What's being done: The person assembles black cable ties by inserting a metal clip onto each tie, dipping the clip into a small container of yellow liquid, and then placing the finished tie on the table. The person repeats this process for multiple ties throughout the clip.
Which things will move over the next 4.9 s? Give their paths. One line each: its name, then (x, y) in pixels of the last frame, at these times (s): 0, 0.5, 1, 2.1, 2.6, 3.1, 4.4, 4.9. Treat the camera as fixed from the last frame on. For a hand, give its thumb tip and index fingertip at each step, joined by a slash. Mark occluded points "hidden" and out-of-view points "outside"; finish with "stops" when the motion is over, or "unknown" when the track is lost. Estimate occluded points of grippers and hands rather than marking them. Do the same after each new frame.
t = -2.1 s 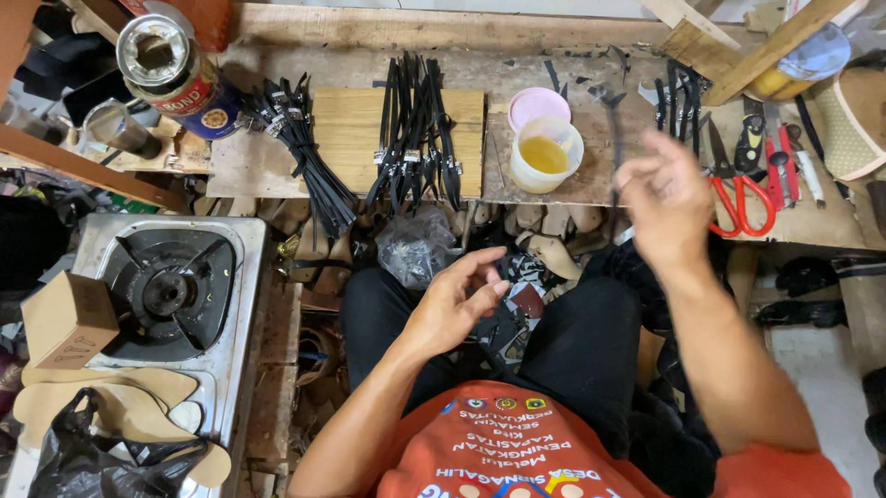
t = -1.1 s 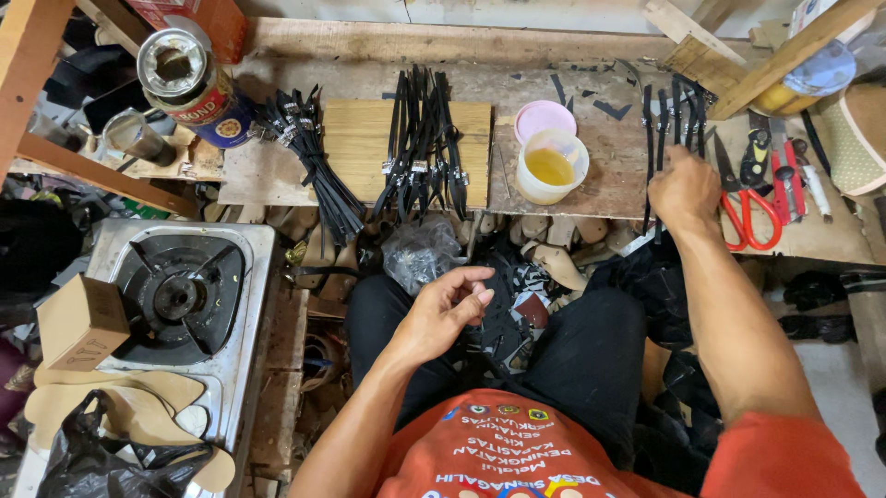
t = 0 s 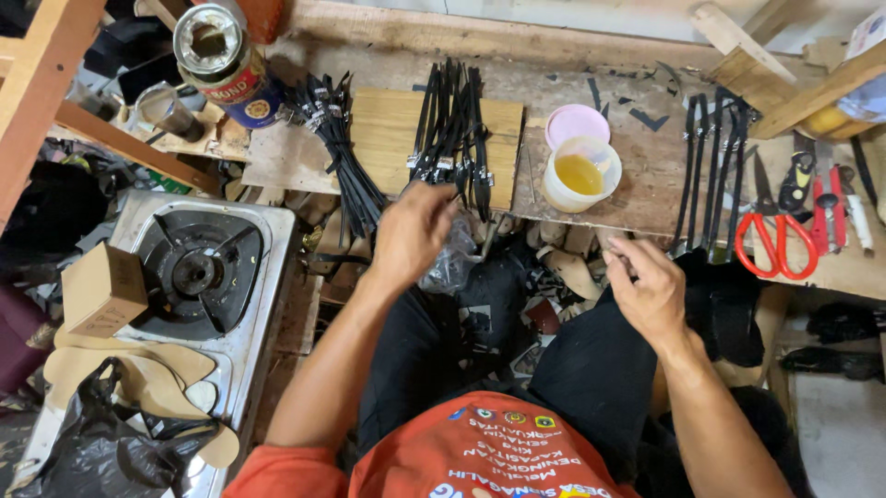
black strap with metal buckle: hidden (420, 130) (421, 131) (497, 255) (449, 244) (464, 289) (489, 301) (493, 313)
left hand: (449, 208)/(448, 190) (424, 164)/(422, 163) (427, 156)/(419, 155) (464, 257)/(444, 227) (420, 222)/(427, 212) (464, 253)/(468, 248) (498, 281)/(508, 255) (497, 303)/(516, 269)
right hand: (610, 255)/(613, 239) (606, 262)/(610, 245) (591, 264)/(593, 246) (521, 283)/(532, 232) (510, 303)/(512, 254) (560, 204)/(579, 170) (534, 278)/(506, 264) (553, 265)/(528, 244)

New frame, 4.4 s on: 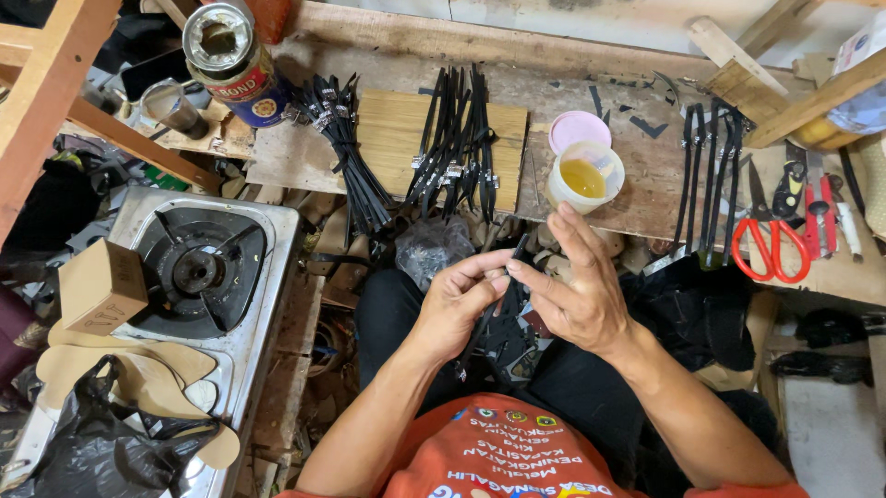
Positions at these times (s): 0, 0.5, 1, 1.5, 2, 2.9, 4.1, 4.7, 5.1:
black strap with metal buckle: (493, 302) (498, 312) (463, 261) (484, 261) (536, 268) (493, 282) (489, 303) stops
left hand: (502, 281)/(512, 256) (502, 302)/(521, 270) (432, 223)/(429, 213) (424, 236)/(376, 197) (528, 297)/(536, 256) (501, 269)/(504, 264) (505, 265)/(513, 238) (509, 279)/(521, 238) (506, 272)/(518, 236)
right hand: (538, 279)/(513, 264) (557, 266)/(534, 245) (496, 322)/(493, 272) (548, 277)/(561, 224) (540, 283)/(534, 228) (555, 205)/(577, 175) (527, 263)/(521, 228) (539, 256)/(520, 237) (542, 260)/(535, 239)

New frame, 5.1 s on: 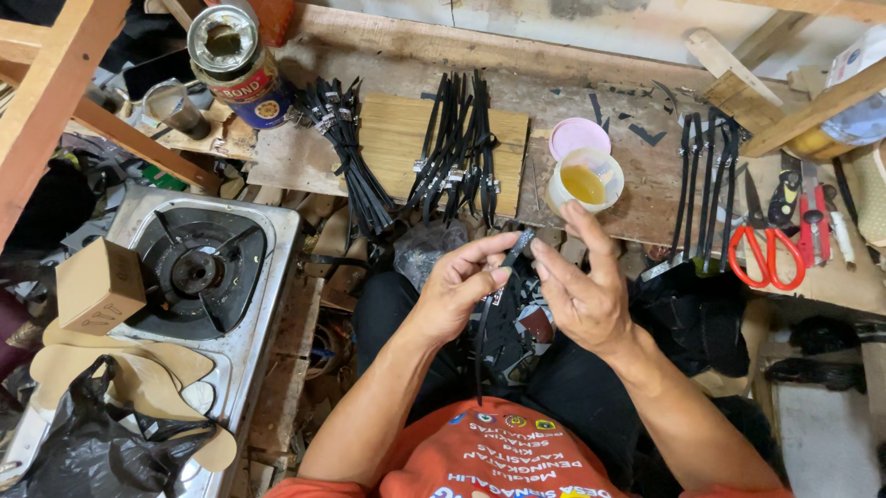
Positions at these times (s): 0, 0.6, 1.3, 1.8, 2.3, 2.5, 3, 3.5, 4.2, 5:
black strap with metal buckle: (486, 310) (488, 268) (533, 265) (604, 255) (530, 287) (523, 280) (560, 284) (630, 261) (631, 261) (661, 249)
left hand: (507, 276)/(519, 241) (483, 243)/(478, 211) (467, 242)/(458, 215) (480, 261)/(481, 246) (530, 302)/(543, 292) (525, 292)/(539, 287) (512, 286)/(526, 278) (502, 285)/(515, 278) (496, 281)/(502, 292) (487, 275)/(497, 282)
right hand: (543, 264)/(536, 243) (509, 300)/(513, 257) (546, 301)/(558, 256) (609, 281)/(626, 241) (550, 321)/(557, 280) (545, 323)/(550, 281) (575, 312)/(585, 269) (638, 285)/(652, 248) (635, 281)/(646, 248) (658, 265)/(677, 233)

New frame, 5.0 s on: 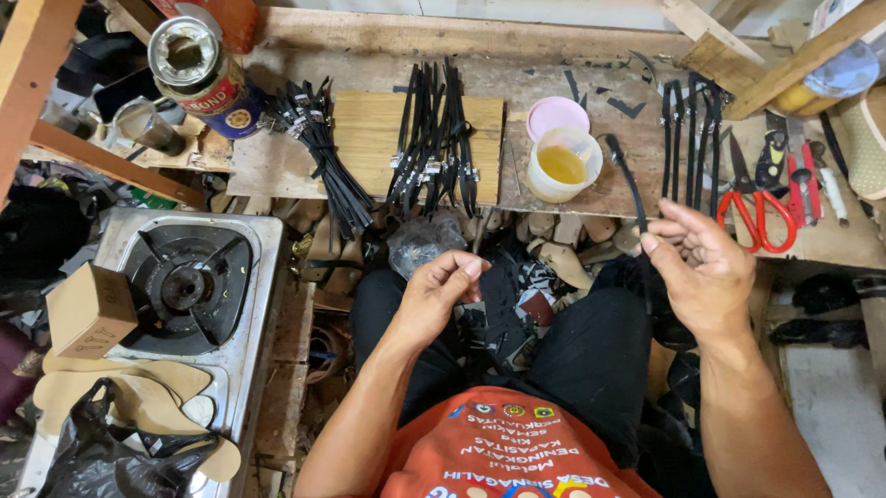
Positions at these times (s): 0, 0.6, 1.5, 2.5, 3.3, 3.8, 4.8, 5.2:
black strap with metal buckle: (642, 224) (693, 179) (653, 139) stops
black strap with metal buckle: hidden hidden hidden (375, 157) (426, 231) (461, 281) (478, 341) (475, 338)
left hand: (475, 266)/(485, 272) (477, 267)/(487, 273) (454, 247)/(461, 252) (396, 175)/(385, 183) (400, 160)/(396, 131) (474, 275)/(478, 274) (500, 286)/(511, 276) (493, 280)/(504, 262)
right hand: (645, 240)/(662, 205) (691, 188)/(712, 156) (647, 166)/(665, 140) (613, 234)/(616, 203) (598, 246)/(600, 215) (545, 199)/(560, 160) (526, 263)/(528, 223) (520, 281)/(523, 246)

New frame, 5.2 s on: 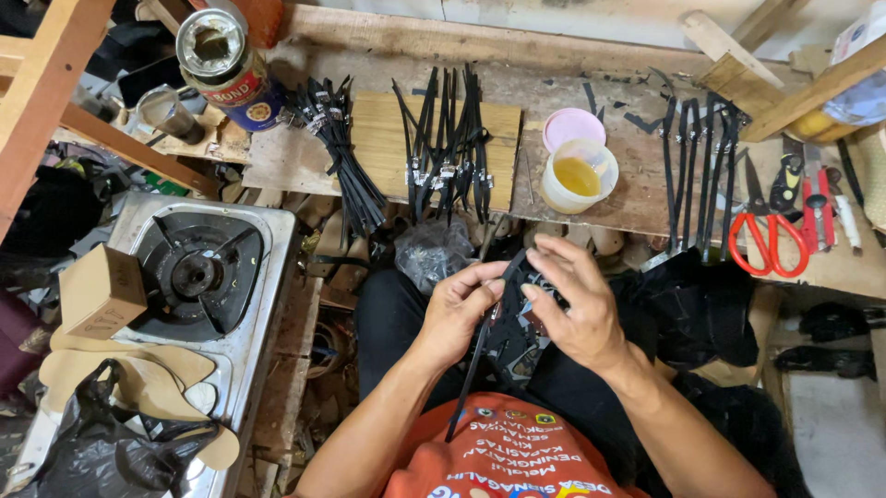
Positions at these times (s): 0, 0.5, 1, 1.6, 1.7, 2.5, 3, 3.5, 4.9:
black strap with metal buckle: (479, 343) (481, 343) (471, 347) (472, 346) (472, 346) (486, 287) (518, 261) (491, 281) (487, 252)
left hand: (500, 286)/(512, 270) (499, 292)/(513, 272) (498, 309)/(523, 274) (493, 293)/(503, 256) (493, 288)/(498, 253) (471, 266)/(472, 244) (519, 325)/(523, 328) (498, 303)/(506, 303) (492, 279)/(497, 250)
right hand: (528, 289)/(533, 254) (533, 291)/(513, 271) (544, 281)/(533, 260) (547, 287)/(553, 257) (546, 292)/(551, 261) (490, 325)/(507, 271) (518, 287)/(546, 228) (586, 208)/(604, 178) (514, 324)/(515, 278)

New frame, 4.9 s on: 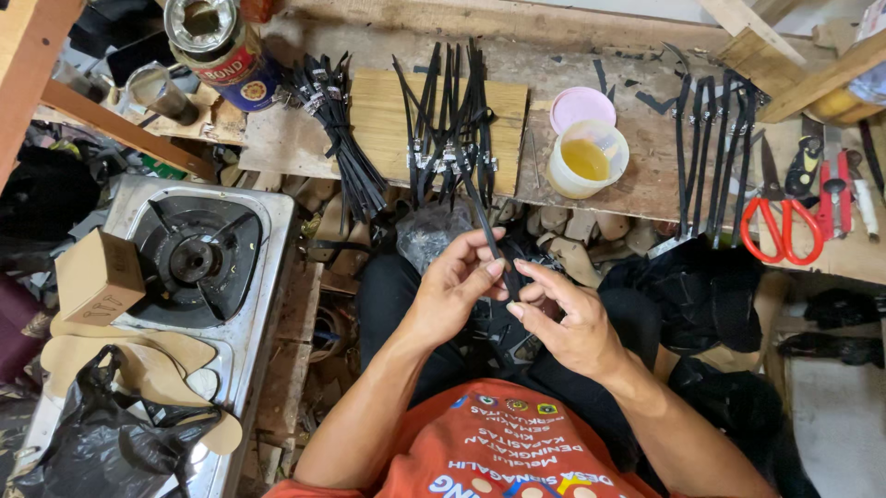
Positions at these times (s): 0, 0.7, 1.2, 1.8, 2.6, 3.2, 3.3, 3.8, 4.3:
black strap with metal buckle: (490, 238) (490, 240) (484, 241) (496, 245) (492, 244) (524, 260) (531, 266) (582, 255) (591, 254)
left hand: (495, 266)/(501, 236) (494, 264)/(502, 240) (486, 256)/(493, 233) (502, 270)/(509, 247) (498, 267)/(505, 245) (523, 303)/(535, 288) (525, 311)/(538, 295) (515, 295)/(516, 284) (468, 253)/(462, 289)
right hand: (517, 311)/(519, 265) (526, 311)/(501, 295) (539, 315)/(520, 304) (538, 303)/(514, 287) (542, 310)/(522, 302) (545, 290)/(569, 234) (544, 291)/(574, 228) (573, 274)/(617, 217) (589, 265)/(631, 212)

